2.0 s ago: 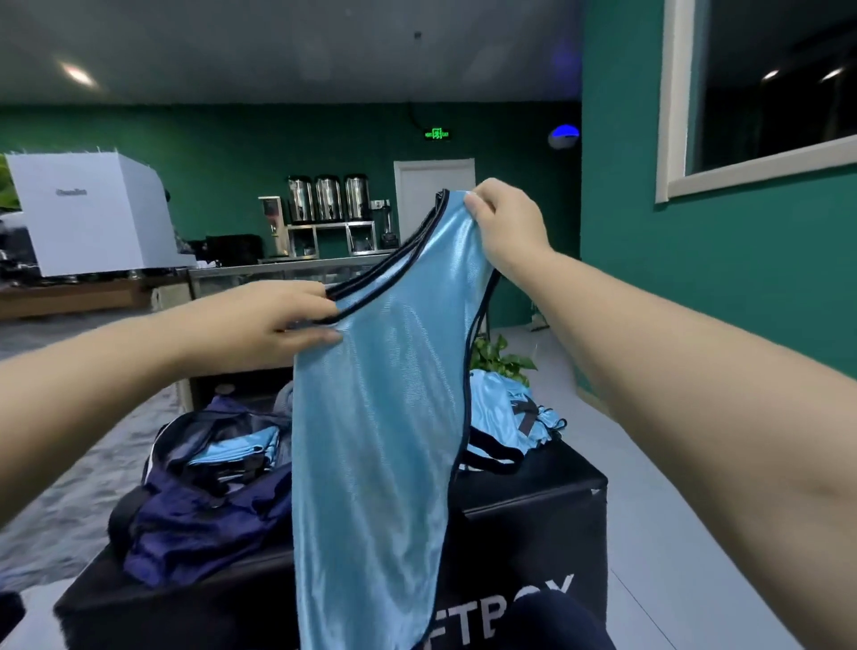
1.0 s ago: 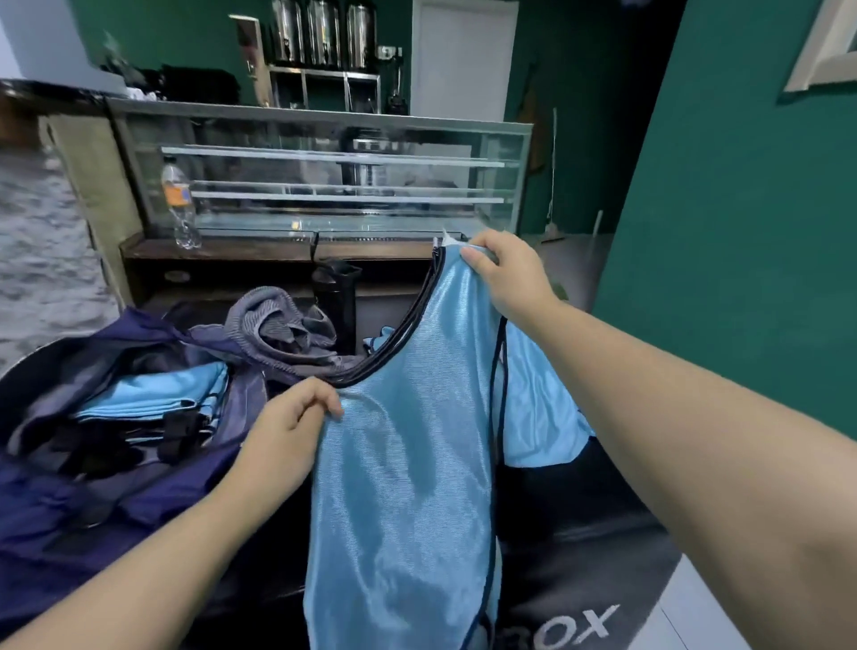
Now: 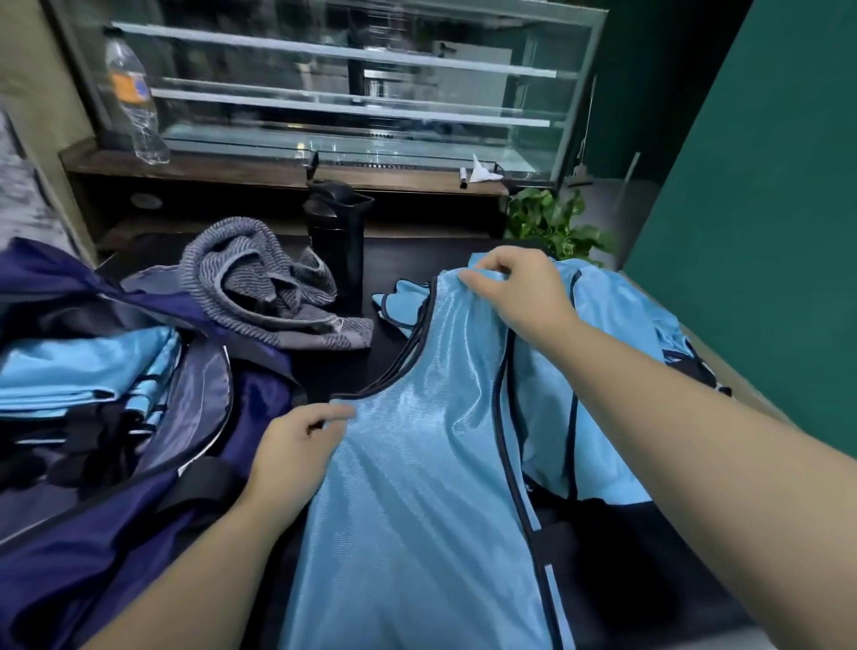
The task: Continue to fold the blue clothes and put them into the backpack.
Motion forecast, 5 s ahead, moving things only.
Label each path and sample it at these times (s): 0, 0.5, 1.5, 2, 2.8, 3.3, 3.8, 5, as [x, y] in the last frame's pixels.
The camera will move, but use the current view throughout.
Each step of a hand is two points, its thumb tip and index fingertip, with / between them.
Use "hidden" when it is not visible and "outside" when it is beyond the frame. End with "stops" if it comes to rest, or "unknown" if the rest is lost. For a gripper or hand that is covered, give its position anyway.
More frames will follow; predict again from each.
light blue sports vest with black trim: [422, 476] [421, 553] [415, 566] [416, 565] [414, 565] [414, 639] outside [416, 615]
left hand: [341, 422]/[355, 409] [329, 425]/[349, 403] [335, 420]/[345, 401] [350, 433]/[330, 455] [316, 393]/[319, 394] [281, 584]/[308, 585] [447, 614]/[489, 552] [348, 465]/[346, 438]
right hand: [459, 268]/[475, 285] [449, 524]/[439, 507] [473, 436]/[508, 450] [480, 460]/[494, 464] [523, 421]/[519, 398] [530, 611]/[499, 543] [585, 614]/[583, 601] [473, 484]/[461, 446]

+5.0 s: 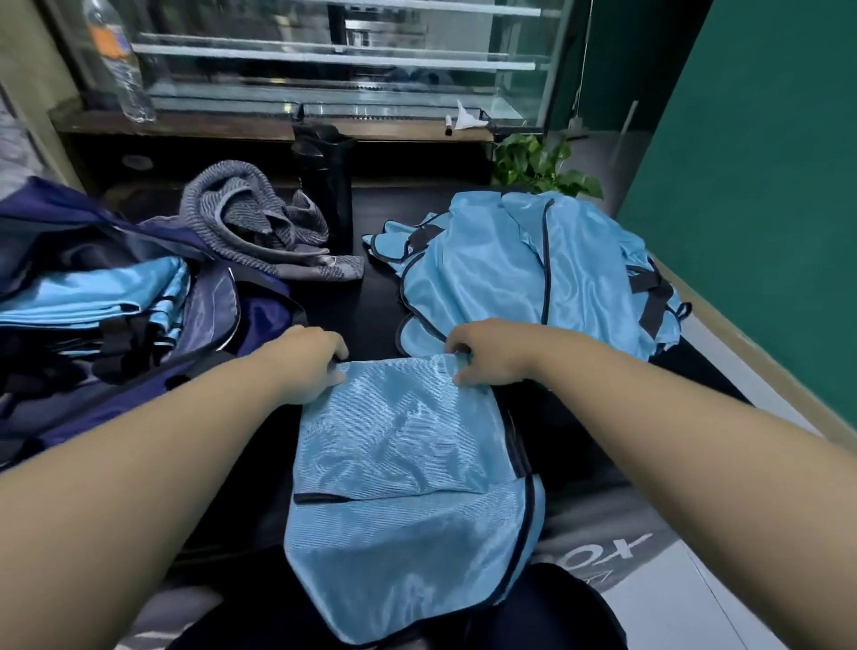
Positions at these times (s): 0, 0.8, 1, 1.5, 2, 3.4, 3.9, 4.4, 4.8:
light blue sports vest with black trim: [408, 482] [399, 432] [404, 406] [401, 473] [394, 470] [384, 462] [374, 425] [373, 435] [378, 425]
left hand: [345, 370]/[343, 352] [333, 297]/[311, 298] [310, 289]/[303, 294] [286, 527]/[293, 530] [367, 387]/[366, 359] [334, 539]/[347, 473] [319, 478]/[336, 455] [310, 405]/[301, 415] [327, 414]/[293, 436]
right hand: [452, 376]/[443, 350] [464, 309]/[468, 296] [477, 298]/[473, 288] [510, 530]/[494, 477] [499, 537]/[446, 487] [497, 504]/[452, 455] [455, 448]/[442, 444] [448, 394]/[473, 434] [448, 399]/[464, 420]

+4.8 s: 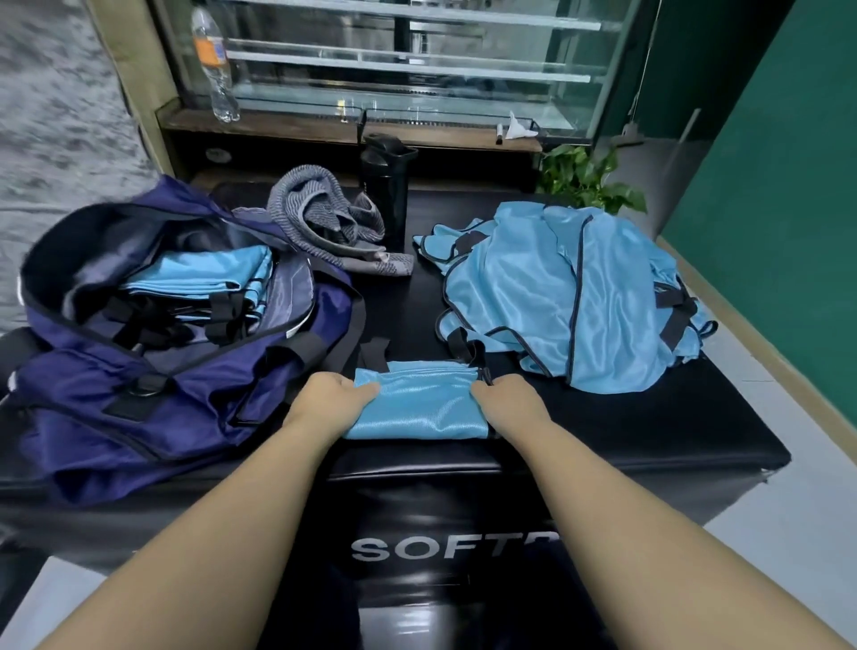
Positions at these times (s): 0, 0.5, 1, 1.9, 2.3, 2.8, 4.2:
light blue sports vest with black trim: [419, 399] [419, 456] [375, 511] [278, 329] [243, 324] [200, 249] [198, 268]
left hand: [377, 386]/[352, 400] [367, 427]/[348, 436] [380, 415]/[359, 388] [224, 336]/[223, 318] [184, 305]/[175, 281] [129, 233]/[158, 220] [362, 307]/[380, 289]
right hand: [479, 384]/[492, 403] [476, 440]/[503, 424] [382, 426]/[347, 348] [311, 277]/[350, 282] [313, 303]/[315, 292] [239, 253]/[221, 246] [411, 323]/[399, 290]

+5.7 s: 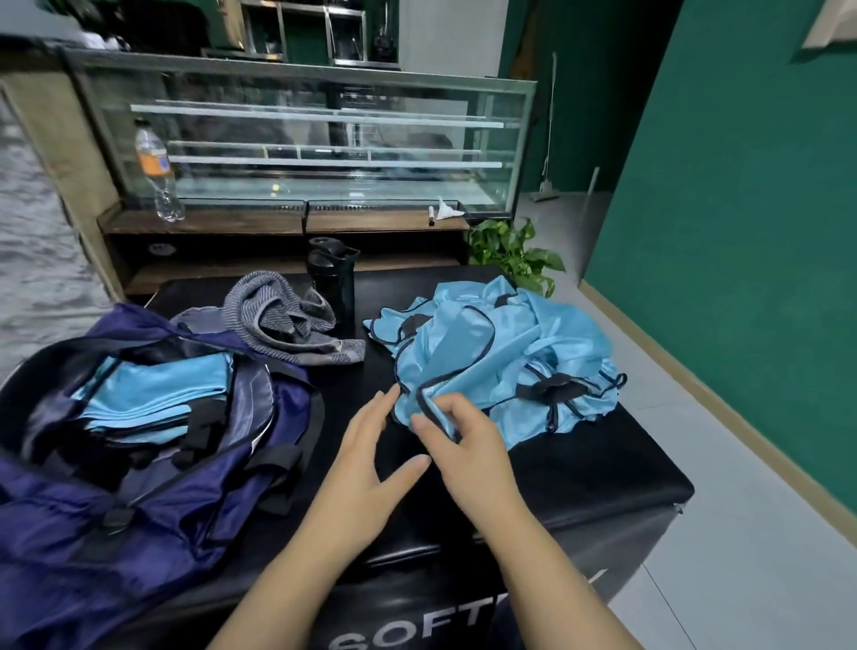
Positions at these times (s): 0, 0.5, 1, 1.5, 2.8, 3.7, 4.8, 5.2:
light blue sports vest with black trim: [495, 369] [485, 380] [460, 482] [464, 491] [429, 512] [406, 483] [387, 470] [380, 467]
left hand: [432, 461]/[405, 386] [367, 431]/[375, 437] [325, 440]/[323, 457] [355, 451]/[365, 451] [273, 466]/[288, 424] [312, 408]/[344, 385] [370, 532]/[356, 551] [352, 479]/[336, 472]
right hand: [415, 416]/[414, 419] [399, 416]/[398, 433] [510, 452]/[515, 436] [530, 454]/[555, 442] [483, 514]/[464, 482] [484, 385]/[480, 383] [419, 534]/[456, 515] [450, 494]/[457, 463]

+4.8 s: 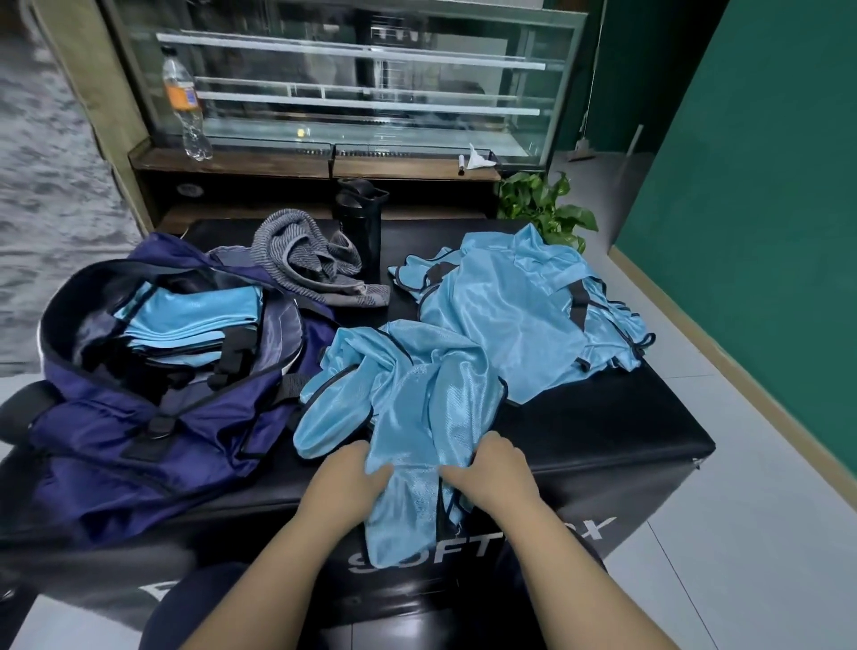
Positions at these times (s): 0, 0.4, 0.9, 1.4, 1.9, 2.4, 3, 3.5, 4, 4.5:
light blue sports vest with black trim: [408, 409] [402, 410] [442, 446] outside outside outside outside hidden hidden hidden
left hand: [392, 459]/[378, 474] [379, 403]/[363, 397] [351, 412]/[358, 397] [457, 571]/[501, 585] unknown
right hand: [438, 465]/[474, 452] [472, 427]/[481, 399] [523, 429]/[514, 383] [528, 583]/[495, 520] outside unknown

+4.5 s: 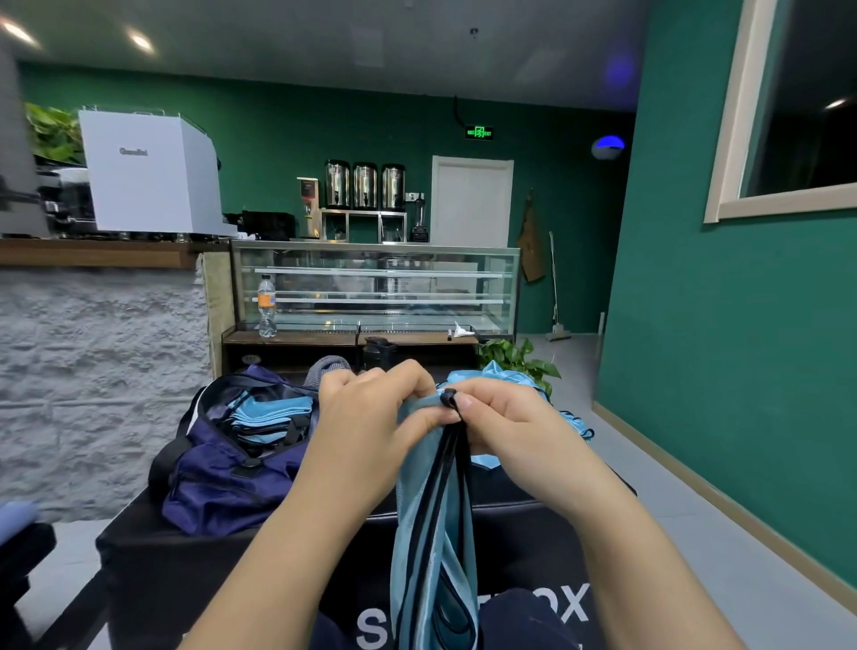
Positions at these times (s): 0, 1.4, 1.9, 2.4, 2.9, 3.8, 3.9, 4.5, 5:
light blue sports vest with black trim: [435, 523] [433, 405] [459, 346] [437, 332] [477, 367] [436, 378] [432, 378] [431, 430] [421, 420]
left hand: [456, 411]/[431, 401] [435, 246]/[430, 246] [428, 168]/[422, 174] [428, 132]/[413, 156] [442, 338]/[393, 332] [405, 281]/[408, 267] [402, 285]/[407, 265] [397, 385]/[385, 399] [370, 396]/[378, 394]
right hand: [445, 392]/[419, 406] [493, 239]/[473, 236] [484, 151]/[464, 167] [443, 124]/[445, 149] [541, 149]/[536, 168] [529, 158]/[526, 172] [527, 171]/[523, 185] [470, 295]/[471, 306] [446, 322]/[448, 330]

